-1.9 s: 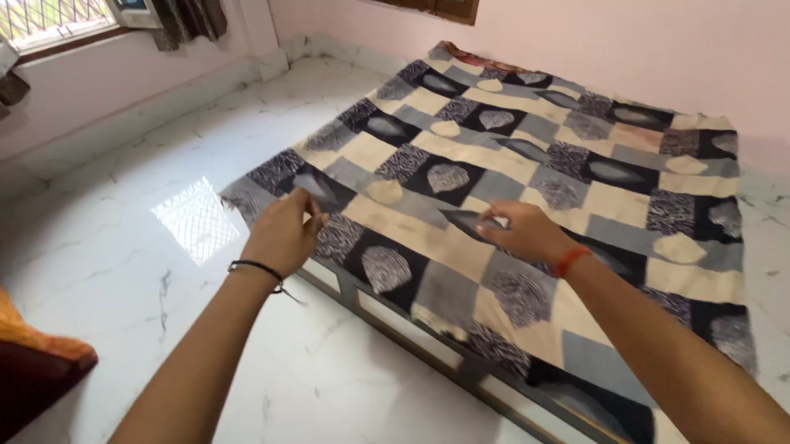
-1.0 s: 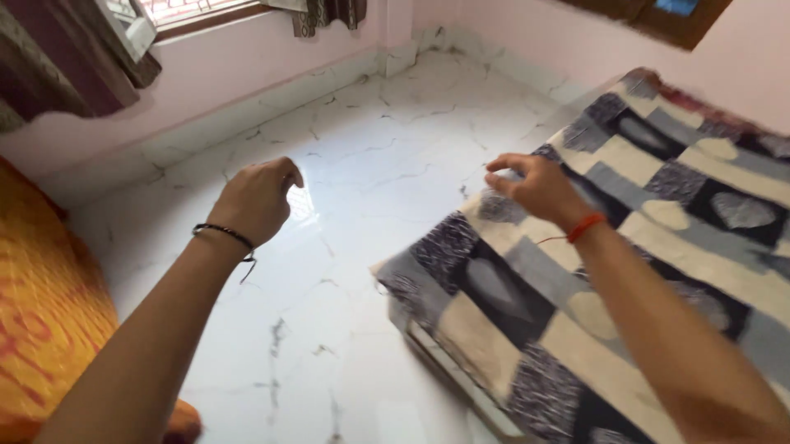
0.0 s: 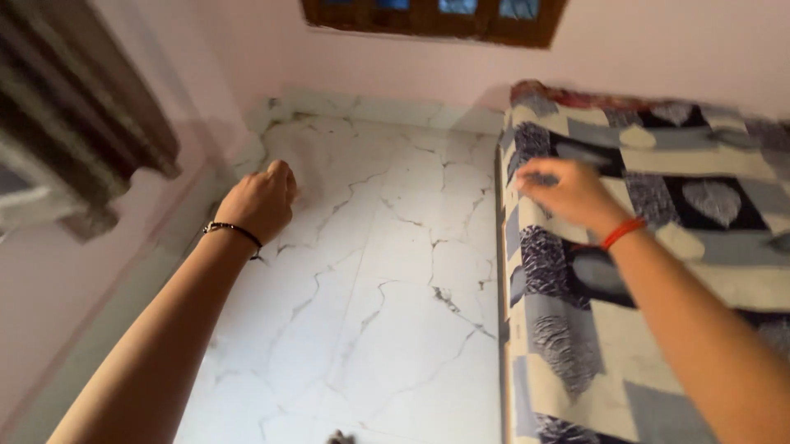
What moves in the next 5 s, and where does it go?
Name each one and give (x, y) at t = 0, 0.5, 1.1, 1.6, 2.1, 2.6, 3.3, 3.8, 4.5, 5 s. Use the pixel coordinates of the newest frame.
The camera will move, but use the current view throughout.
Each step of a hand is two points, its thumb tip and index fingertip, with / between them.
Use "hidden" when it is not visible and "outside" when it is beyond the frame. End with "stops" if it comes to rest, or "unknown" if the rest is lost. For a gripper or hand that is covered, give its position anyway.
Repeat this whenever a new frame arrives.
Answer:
leaf-patterned checkered bedsheet: (667, 247) (667, 247) (667, 247) (667, 247) (667, 247) (667, 247) (653, 227) (631, 206) (591, 182) (570, 156)
left hand: (283, 193)/(287, 189) (406, 67)/(408, 56) outside outside outside (588, 34)/(597, 36) (564, 125)/(568, 121) (557, 115)/(559, 117) (548, 109)/(551, 109) (540, 100)/(542, 103)
right hand: (519, 187)/(519, 177) (596, 145)/(611, 151) (557, 10)/(571, 10) (578, 34)/(593, 41) (587, 10)/(597, 19) (581, 50)/(582, 61) (552, 141)/(566, 147) (549, 139)/(563, 150) (536, 124)/(540, 129) (522, 108)/(537, 108)

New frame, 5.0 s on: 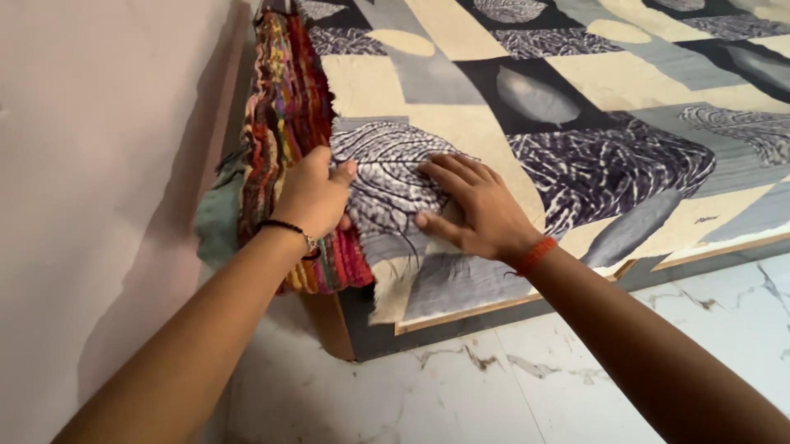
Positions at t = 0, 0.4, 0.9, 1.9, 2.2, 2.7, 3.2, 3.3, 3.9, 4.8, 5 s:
leaf-patterned checkered bedsheet: (531, 123) (546, 136) (539, 157) (550, 168) (545, 149) (539, 127) (554, 109) (551, 118) (567, 125) (584, 138) (581, 140)
left hand: (350, 171)/(335, 178) (323, 210)/(294, 194) (427, 288)/(445, 211) (441, 348)/(399, 317) (518, 149)/(496, 146) (508, 175)/(490, 152) (506, 178)/(468, 157) (478, 180)/(428, 162) (497, 150)/(473, 130) (520, 169)/(492, 165) (522, 179)/(495, 164)
right hand: (419, 222)/(424, 165) (411, 282)/(397, 198) (489, 266)/(473, 187) (491, 287)/(494, 273) (550, 133)/(555, 127) (534, 181)/(523, 158) (534, 176)/(525, 151) (540, 178)/(531, 156) (541, 185)/(533, 163) (546, 188)/(541, 176) (581, 184)/(572, 169)

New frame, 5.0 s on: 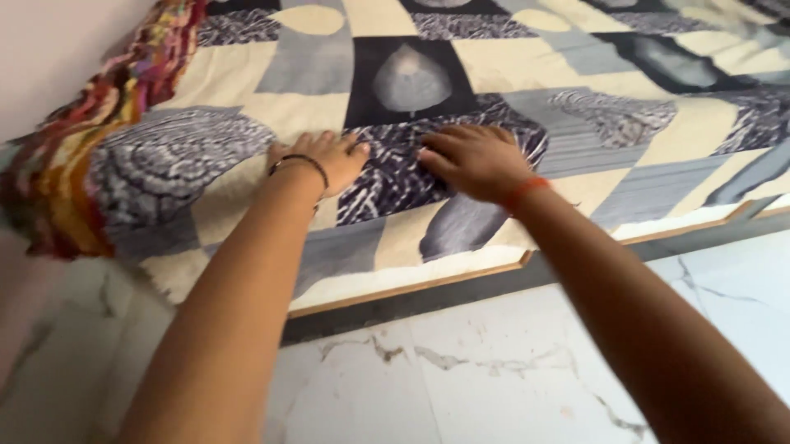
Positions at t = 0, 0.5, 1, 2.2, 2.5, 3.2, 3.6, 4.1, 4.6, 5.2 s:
leaf-patterned checkered bedsheet: (432, 111) (448, 111) (420, 127) (395, 142) (395, 135) (407, 131) (402, 121) (389, 119) (350, 132) (331, 127)
multicoloured striped rag mat: (93, 123) (93, 123) (93, 123) (86, 157) (79, 149) (89, 144) (101, 128) (106, 95) (98, 93) (100, 82)
left hand: (364, 147)/(352, 134) (385, 178)/(357, 135) (241, 242)/(214, 143) (257, 221)/(217, 162) (246, 224)/(223, 152) (233, 218)/(216, 153) (226, 200)/(207, 159) (207, 195)/(193, 129) (150, 181)/(152, 136) (136, 176)/(134, 129)
right hand: (432, 156)/(437, 143) (468, 154)/(484, 105) (375, 207)/(373, 147) (353, 202)/(355, 159) (344, 224)/(357, 153) (344, 220)/(358, 146) (343, 211)/(358, 157) (351, 174)/(364, 137) (169, 225)/(178, 223) (142, 231)/(140, 207)

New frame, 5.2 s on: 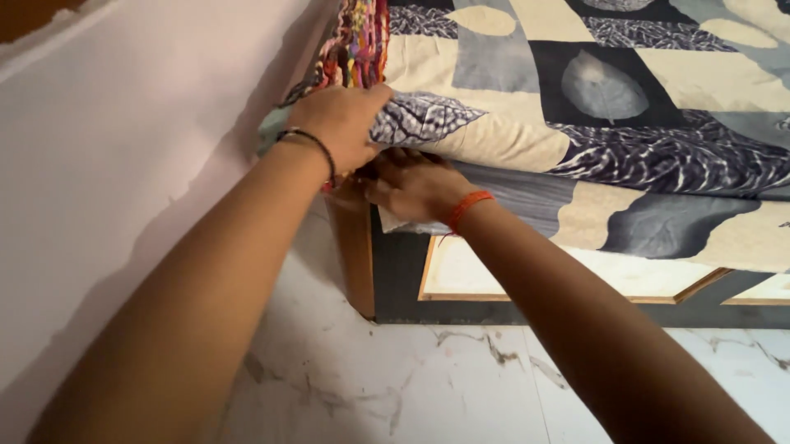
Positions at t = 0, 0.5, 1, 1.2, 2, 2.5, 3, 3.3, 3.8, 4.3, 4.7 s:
leaf-patterned checkered bedsheet: (568, 123) (566, 131) (557, 139) (553, 141) (569, 139) (565, 122) (550, 125) (558, 113) (562, 116) (564, 128) (565, 126)
multicoloured striped rag mat: (352, 55) (349, 67) (345, 70) (343, 72) (341, 72) (340, 78) (339, 83) (337, 76) (327, 104) stops
left hand: (372, 142)/(383, 100) (346, 148)/(363, 109) (345, 144)/(363, 113) (347, 142)/(363, 112) (347, 148)/(360, 118) (350, 150)/(359, 124) (346, 161)/(362, 124) (348, 169)/(363, 118) (467, 99)/(430, 94) (447, 129)/(418, 118) (448, 150)/(418, 115)
right hand: (366, 191)/(361, 170) (381, 209)/(383, 183) (384, 268)/(371, 229) (366, 242)/(363, 199) (383, 264)/(387, 212) (349, 204)/(377, 177) (347, 220)/(368, 180) (351, 216)/(361, 166) (431, 224)/(460, 176) (417, 240)/(443, 186) (409, 220)/(442, 181)

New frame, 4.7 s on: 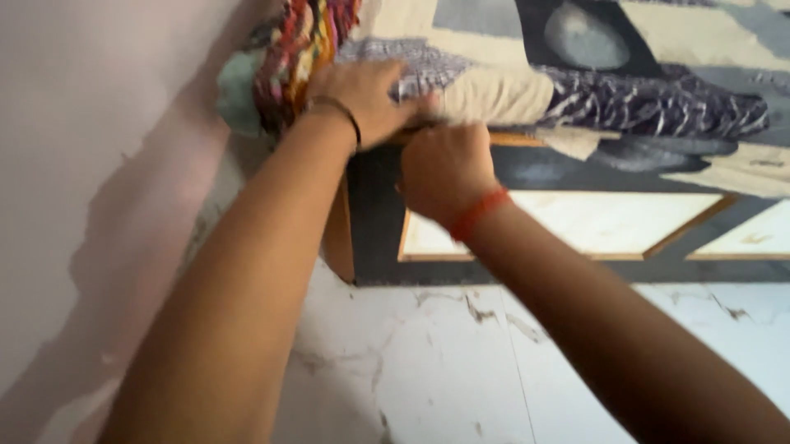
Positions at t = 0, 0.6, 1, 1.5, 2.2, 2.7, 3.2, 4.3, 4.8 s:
leaf-patterned checkered bedsheet: (555, 74) (543, 68) (542, 52) (551, 36) (606, 75) (637, 88) (631, 82) (605, 66) (611, 64)
multicoloured striped rag mat: (302, 49) (318, 25) (318, 26) (315, 30) (302, 52) stops
left hand: (435, 101)/(403, 64) (299, 76)/(324, 54) (293, 114)/(308, 64) (291, 152)/(297, 94) (542, 142)/(532, 103) (515, 127)/(526, 88) (519, 118)/(526, 81) (516, 118)/(531, 90) (519, 124)/(534, 87)
right hand: (394, 177)/(427, 137) (419, 127)/(415, 65) (370, 143)/(355, 30) (327, 169)/(338, 68) (607, 184)/(592, 165) (535, 163)/(563, 131) (529, 180)/(546, 123) (560, 139)/(591, 153) (534, 183)/(561, 163)

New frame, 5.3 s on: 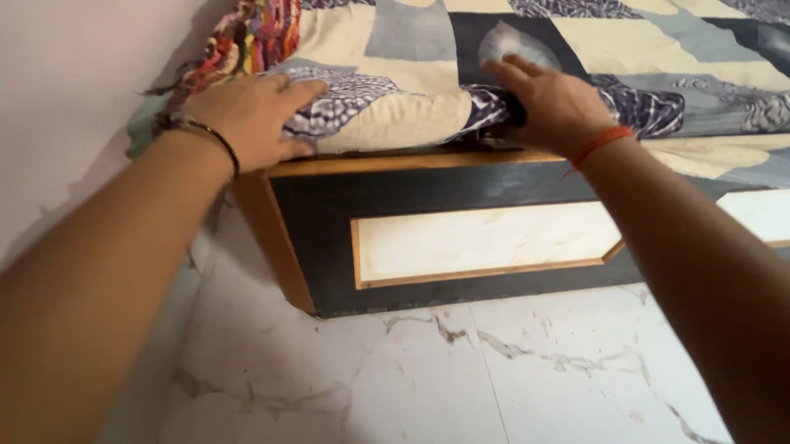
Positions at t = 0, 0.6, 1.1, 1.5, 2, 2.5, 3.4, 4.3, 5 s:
leaf-patterned checkered bedsheet: (518, 80) (511, 63) (515, 62) (544, 46) (595, 72) (602, 76) (633, 56) (648, 71) (646, 72)
multicoloured striped rag mat: (241, 52) (227, 69) (256, 34) stops
left hand: (307, 153)/(326, 83) (271, 196)/(298, 111) (372, 96)/(362, 68) (279, 109)/(265, 81) (612, 104)/(579, 76) (602, 108)/(556, 115) (627, 108)/(594, 96) (605, 112)/(580, 116) (588, 112)/(568, 114)
right hand: (497, 133)/(489, 66) (465, 200)/(487, 116) (391, 104)/(400, 94) (489, 231)/(501, 171) (707, 210)/(717, 204) (650, 132)/(652, 104) (668, 155)/(684, 122) (575, 162)/(586, 160) (646, 141)/(655, 155)

